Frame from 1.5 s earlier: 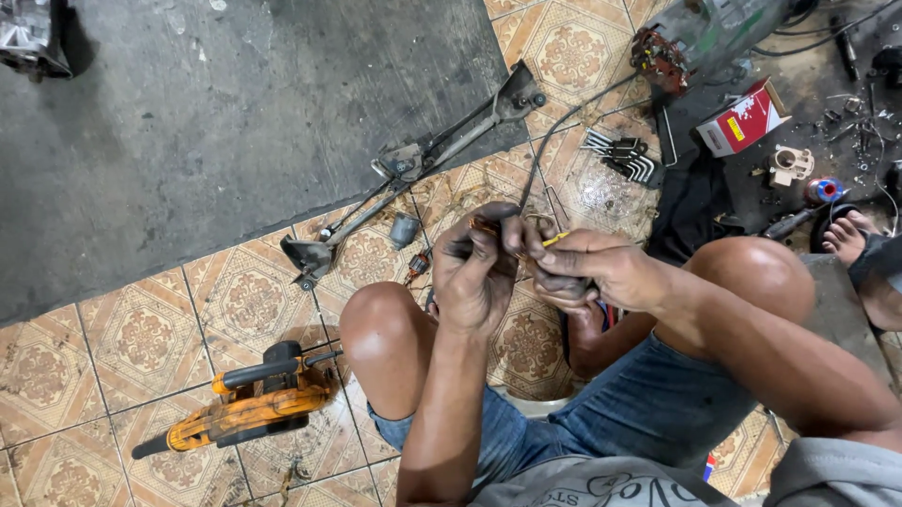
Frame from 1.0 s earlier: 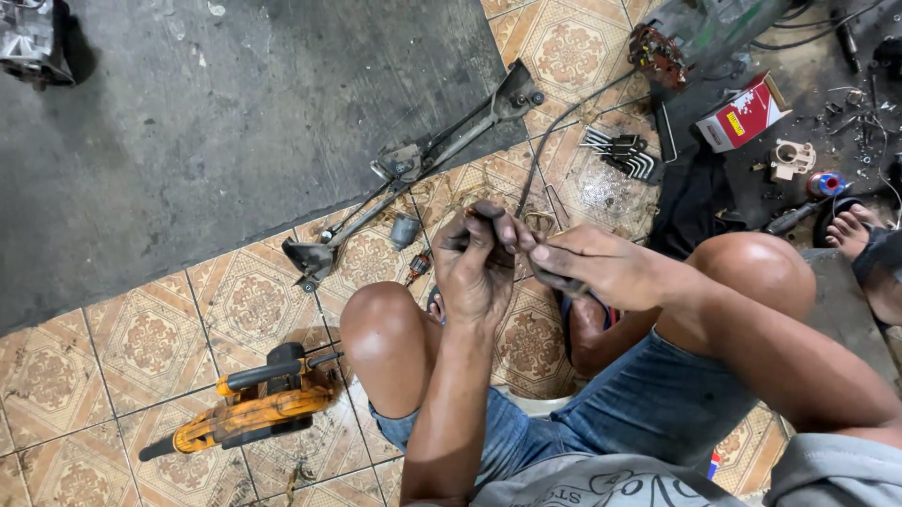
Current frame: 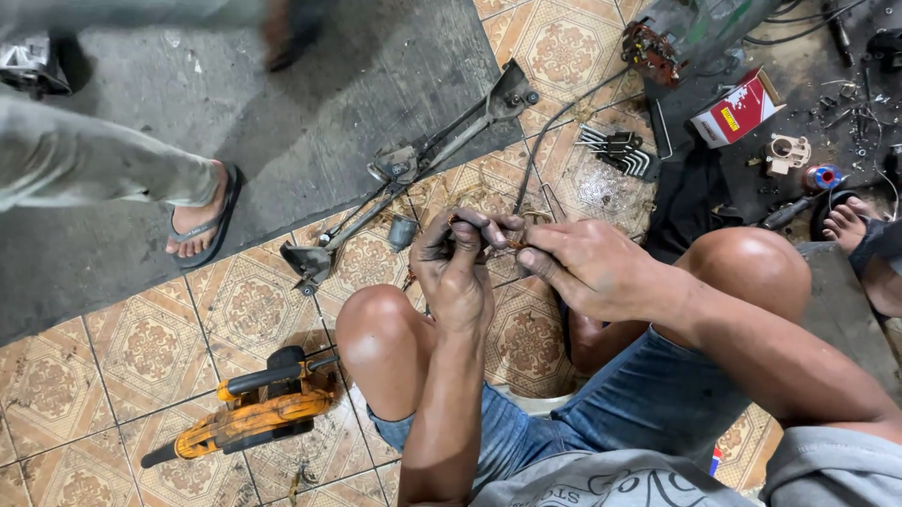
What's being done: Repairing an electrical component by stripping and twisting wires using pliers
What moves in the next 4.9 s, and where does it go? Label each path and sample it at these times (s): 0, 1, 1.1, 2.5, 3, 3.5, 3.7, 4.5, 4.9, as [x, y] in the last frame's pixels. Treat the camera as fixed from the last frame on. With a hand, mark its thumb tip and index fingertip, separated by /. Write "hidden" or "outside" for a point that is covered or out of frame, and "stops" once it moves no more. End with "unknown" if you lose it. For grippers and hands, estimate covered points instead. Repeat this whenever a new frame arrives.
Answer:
copper wire bundle: [505, 246] [496, 245] [496, 246] [504, 239] [491, 242] [496, 228] [497, 227] [479, 219] [482, 221]
left hand: [461, 221]/[486, 224] [434, 212]/[462, 225] [434, 212]/[460, 226] [420, 220]/[440, 222] [440, 207]/[473, 202] [481, 190]/[507, 182] [469, 203]/[489, 194] [468, 222]/[490, 235] [464, 201]/[490, 218]
right hand: [531, 256]/[510, 244] [515, 256]/[510, 255] [513, 260]/[511, 256] [542, 206]/[531, 214] [505, 249]/[518, 232] [502, 254]/[511, 245] [506, 256]/[506, 239] [511, 254]/[498, 236] [512, 239]/[505, 238]

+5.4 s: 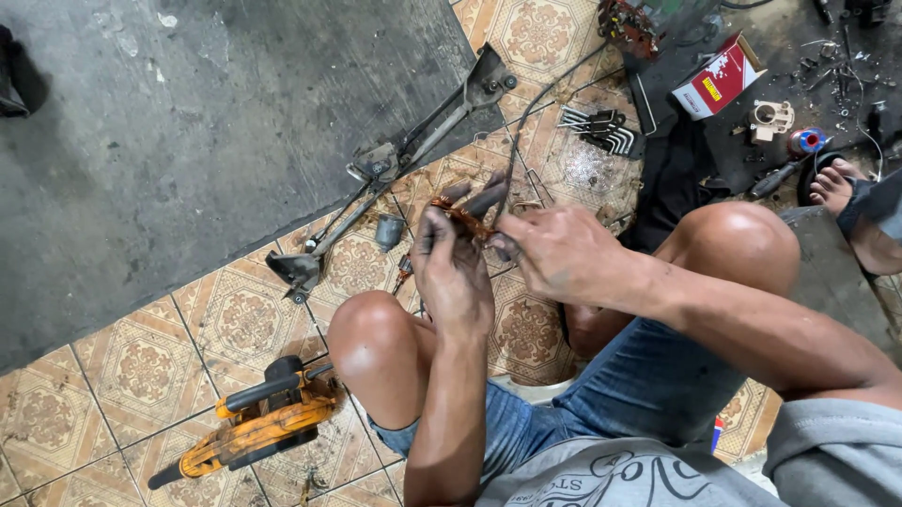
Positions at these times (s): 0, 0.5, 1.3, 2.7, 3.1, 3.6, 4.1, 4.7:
copper wire bundle: [465, 220] [470, 223] [480, 237] [472, 229] [472, 230] [486, 236] [518, 226] [530, 241]
left hand: [425, 215]/[459, 208] [466, 210]/[476, 216] [506, 243]/[506, 264] [454, 223]/[458, 200] [447, 210]/[456, 206] [431, 217]/[457, 227] [511, 241]/[531, 252] [503, 269]/[530, 255]
right hand: [518, 238]/[494, 228] [505, 232]/[498, 238] [509, 267]/[504, 269] [499, 245]/[490, 257] [504, 244]/[493, 252] [500, 246]/[492, 258] [537, 222]/[503, 195] [547, 252]/[542, 242]

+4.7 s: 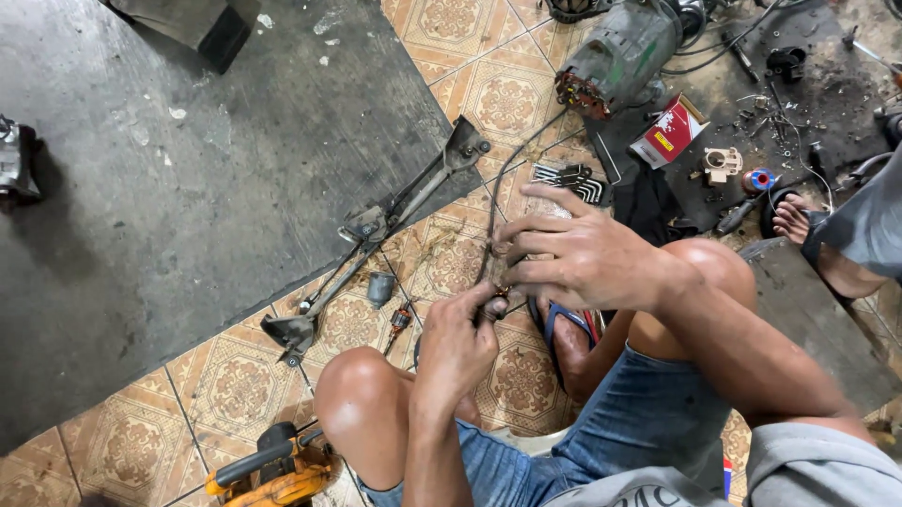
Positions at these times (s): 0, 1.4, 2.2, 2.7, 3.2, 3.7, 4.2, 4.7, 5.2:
copper wire bundle: [499, 286] [499, 275] [452, 271] [433, 294] [453, 290] [445, 277] [450, 288] [450, 293] [423, 291]
left hand: [479, 314]/[503, 299] [498, 291]/[514, 278] [425, 276]/[443, 272] [404, 270]/[416, 274] [415, 260]/[424, 248] [418, 256]/[425, 244] [406, 267]/[418, 260] [410, 273]/[438, 281] [393, 286]/[418, 293]
right hand: [510, 293]/[508, 285] [511, 277]/[521, 268] [477, 291]/[457, 272] [456, 305]/[437, 298] [464, 298]/[446, 288] [477, 290]/[457, 282] [468, 307]/[454, 266] [474, 303]/[466, 310] [464, 302]/[463, 290]

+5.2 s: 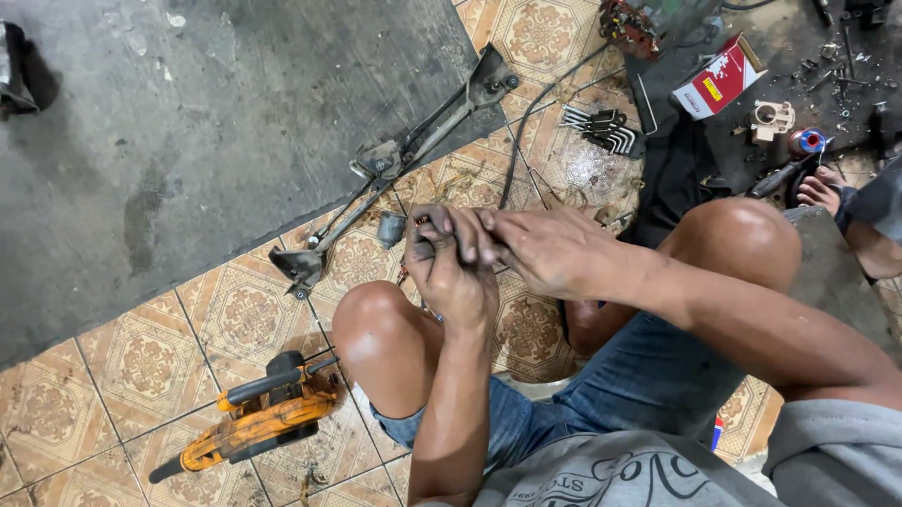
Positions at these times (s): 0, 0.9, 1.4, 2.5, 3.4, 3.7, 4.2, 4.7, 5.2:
copper wire bundle: [448, 232] [479, 251] [480, 242] [479, 214] [453, 218] [466, 221] [479, 217] [483, 225] [470, 221]
left hand: [419, 224]/[445, 233] [445, 223]/[460, 245] [445, 226]/[478, 242] [463, 200]/[495, 210] [381, 234]/[410, 237] [389, 221]/[416, 226] [422, 206]/[449, 194] [457, 196]/[475, 179] [440, 197]/[469, 208]
right hand: [490, 248]/[488, 234] [502, 265]/[507, 279] [496, 257]/[516, 264] [512, 236]/[502, 232] [496, 223]/[480, 219] [519, 188]/[512, 184] [522, 184]/[515, 181] [491, 221]/[485, 212] [485, 241]/[487, 202]

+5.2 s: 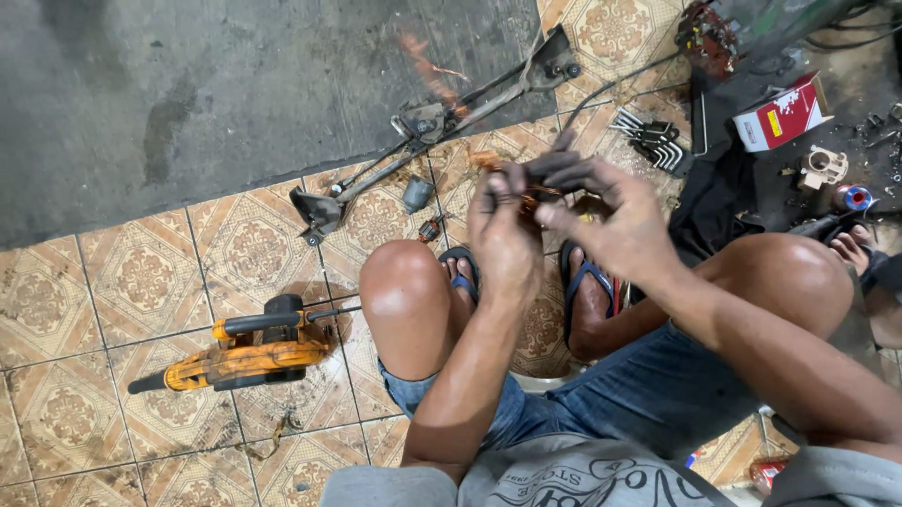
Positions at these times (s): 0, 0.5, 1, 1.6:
left hand: [505, 163]/[534, 180] [490, 164]/[505, 176] [497, 172]/[506, 188] [496, 180]/[520, 192]
right hand: [534, 219]/[544, 180] [545, 217]/[566, 171] [554, 196]/[565, 166] [552, 192]/[559, 175]

